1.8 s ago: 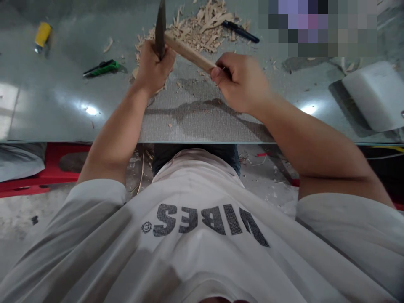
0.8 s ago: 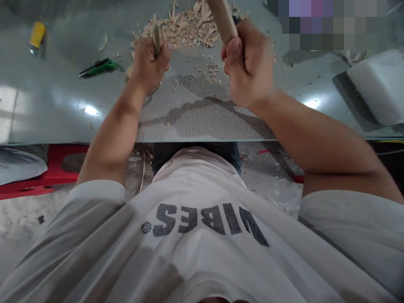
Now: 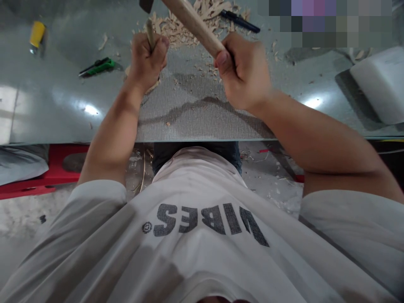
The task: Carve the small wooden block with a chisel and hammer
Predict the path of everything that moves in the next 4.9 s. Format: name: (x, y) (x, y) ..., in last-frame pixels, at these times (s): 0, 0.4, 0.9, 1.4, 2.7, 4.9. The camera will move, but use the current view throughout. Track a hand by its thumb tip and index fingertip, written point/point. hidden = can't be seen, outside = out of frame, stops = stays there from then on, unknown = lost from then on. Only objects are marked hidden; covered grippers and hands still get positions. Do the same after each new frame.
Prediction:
wooden-handled hammer: (193, 25) (203, 22) (189, 32) (226, 13) (206, 18) (190, 33)
slim metal chisel: (152, 49) (154, 51) (155, 51) (156, 52) (154, 51) (133, 44)
small carved wooden block: (150, 83) (150, 83) (150, 83) (150, 83) (150, 83) (143, 80)
left hand: (160, 29)/(153, 61) (165, 29)/(156, 65) (165, 34)/(159, 67) (167, 36)/(155, 67) (167, 34)/(157, 66) (155, 75)/(137, 49)
right hand: (219, 50)/(214, 68) (218, 46)/(217, 67) (212, 56)/(217, 70) (242, 22)/(224, 53) (217, 35)/(214, 60) (212, 51)/(223, 65)

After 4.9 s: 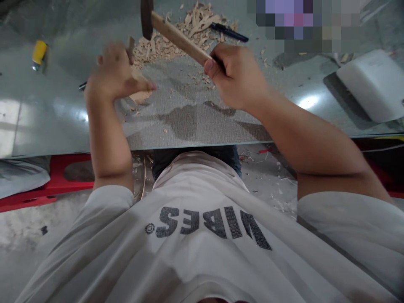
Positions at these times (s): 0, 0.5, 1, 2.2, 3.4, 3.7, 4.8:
wooden-handled hammer: (183, 45) (190, 42) (189, 50) (185, 38) (186, 29) (185, 31) outside
slim metal chisel: (130, 56) (110, 42) (135, 48) (156, 57) (151, 57) (151, 58) (158, 60)
small carved wooden block: (140, 89) (128, 76) (134, 89) stops
left hand: (152, 84)/(134, 60) (136, 51)/(121, 54) (155, 36)/(147, 61) (163, 17)/(160, 69) (154, 50)/(147, 70) (155, 48)/(149, 69) (167, 49)/(157, 71)
right hand: (205, 60)/(216, 73) (205, 62)/(219, 75) (203, 67)/(216, 77) (200, 62)/(216, 73) (211, 56)/(219, 69) (211, 58)/(215, 72) outside/(204, 22)

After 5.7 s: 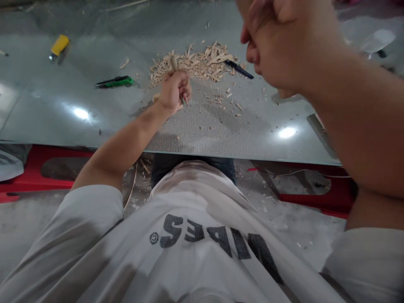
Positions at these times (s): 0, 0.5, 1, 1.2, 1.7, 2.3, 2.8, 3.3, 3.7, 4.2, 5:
wooden-handled hammer: (214, 30) (213, 33) (210, 28) (209, 28) (205, 38) (198, 23) (206, 23) (210, 22) (199, 44) (210, 25) (208, 25)
slim metal chisel: (179, 79) (175, 76) (171, 71) (167, 71) (165, 70) (168, 72) (170, 74) (163, 71) (166, 73) stops
left hand: (188, 72)/(174, 86) (184, 69)/(171, 83) (180, 67)/(167, 78) (177, 65)/(165, 76) (174, 61)/(165, 77) (178, 65)/(167, 82) (181, 68)/(170, 82) (174, 60)/(163, 77) (176, 64)/(166, 81) (179, 65)/(168, 81) (181, 64)/(168, 81)

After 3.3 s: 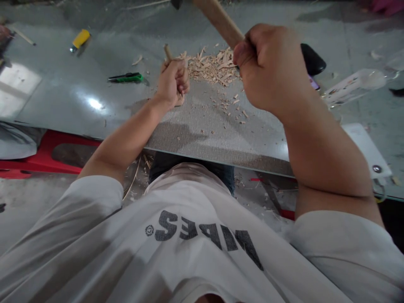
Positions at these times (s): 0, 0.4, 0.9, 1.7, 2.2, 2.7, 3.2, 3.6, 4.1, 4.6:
wooden-handled hammer: (223, 24) (210, 45) (222, 26) (220, 27) (220, 29) (219, 31) (211, 43) (210, 74) (209, 85) (207, 85)
slim metal chisel: (173, 70) (176, 72) (179, 73) (178, 72) (181, 71) (182, 71) (177, 77) (170, 75) (165, 78) (167, 78)
left hand: (185, 60)/(172, 76) (187, 64)/(174, 79) (189, 65)/(177, 80) (191, 64)/(177, 80) (192, 65)/(181, 80) (193, 64)/(182, 79) (168, 38)/(177, 63) (154, 23)/(163, 68) (142, 26)/(158, 67) (147, 37)/(160, 67)
right hand: (236, 48)/(236, 67) (229, 66)/(233, 78) (229, 51)/(224, 65) (229, 54)/(229, 70) outside/(248, 16) (229, 57)/(232, 74) (225, 65)/(229, 79) (219, 83)/(229, 92) (215, 93)/(226, 98) (215, 95)/(227, 99)

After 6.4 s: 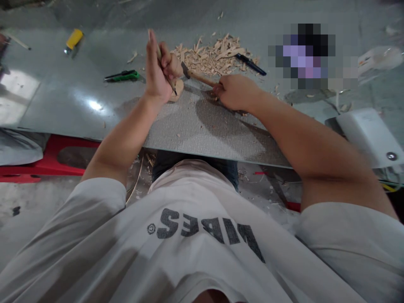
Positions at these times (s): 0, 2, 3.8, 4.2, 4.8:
wooden-handled hammer: (205, 81) (226, 17) outside outside (222, 39)
slim metal chisel: (166, 70) (175, 66) (181, 68) (185, 66) (190, 69)
left hand: (130, 25)/(154, 64) (180, 51)/(177, 76) (194, 57)/(186, 80) (203, 57)/(191, 82) (206, 61)/(194, 85)
right hand: (210, 98)/(220, 92) (220, 48)/(222, 71) (240, 6)/(231, 41) (229, 20)/(233, 46) (233, 24)/(246, 43)

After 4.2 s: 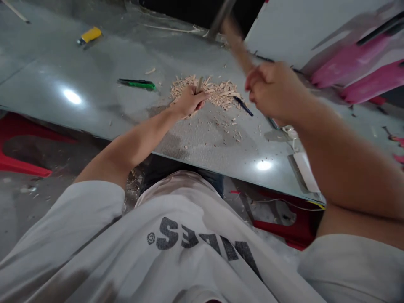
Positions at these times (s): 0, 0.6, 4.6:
wooden-handled hammer: (242, 56) (235, 85) (329, 185)
slim metal chisel: (198, 92) (201, 95) (197, 101)
left hand: (215, 91)/(199, 105) (215, 93)/(201, 108) (175, 155)/(166, 148)
right hand: (242, 76)/(242, 92) (244, 79)/(250, 94) (351, 177)/(310, 180)

